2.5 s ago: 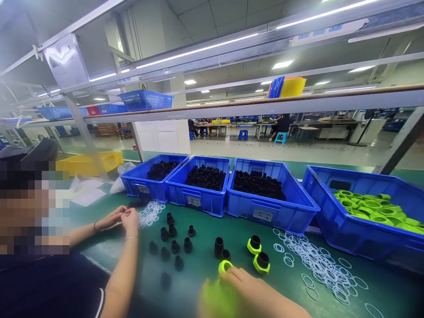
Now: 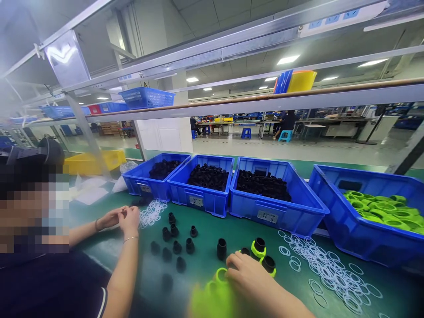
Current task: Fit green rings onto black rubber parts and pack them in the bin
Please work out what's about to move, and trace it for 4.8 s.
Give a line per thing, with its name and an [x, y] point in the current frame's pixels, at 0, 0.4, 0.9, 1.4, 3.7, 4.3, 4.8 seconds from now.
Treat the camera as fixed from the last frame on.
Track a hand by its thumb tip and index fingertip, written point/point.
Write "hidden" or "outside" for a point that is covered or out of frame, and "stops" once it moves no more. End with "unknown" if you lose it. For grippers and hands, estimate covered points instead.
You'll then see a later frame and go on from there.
bunch of green rings: [211, 298] [206, 301] [202, 294] [203, 292] hidden hidden [233, 303]
green ring: [223, 276] [236, 249] [224, 242] [219, 249] hidden hidden hidden
left hand: [127, 208]/[127, 210] [137, 213]/[132, 214] [136, 212]/[134, 213] [134, 211]/[132, 210] unknown
right hand: [235, 280]/[230, 282] [243, 257]/[241, 259] [230, 250]/[229, 248] [222, 253]/[223, 249] unknown

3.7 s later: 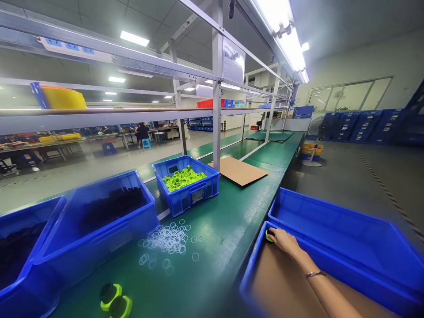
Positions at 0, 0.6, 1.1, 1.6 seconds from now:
right hand: [269, 235]/[270, 235] [235, 219]/[235, 217] [128, 304]/[122, 304] [123, 311]/[123, 309]

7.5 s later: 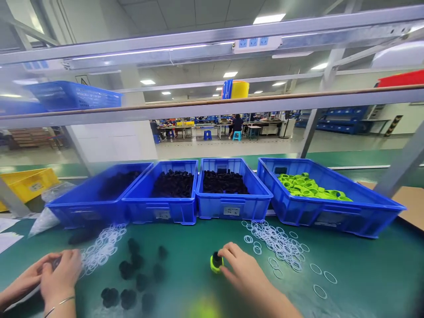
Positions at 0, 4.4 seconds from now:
bunch of green rings: [203, 310] [201, 295]
left hand: [59, 258]/[66, 267] [143, 248]/[146, 253]
right hand: [226, 267]/[220, 262] [205, 277]/[205, 282]

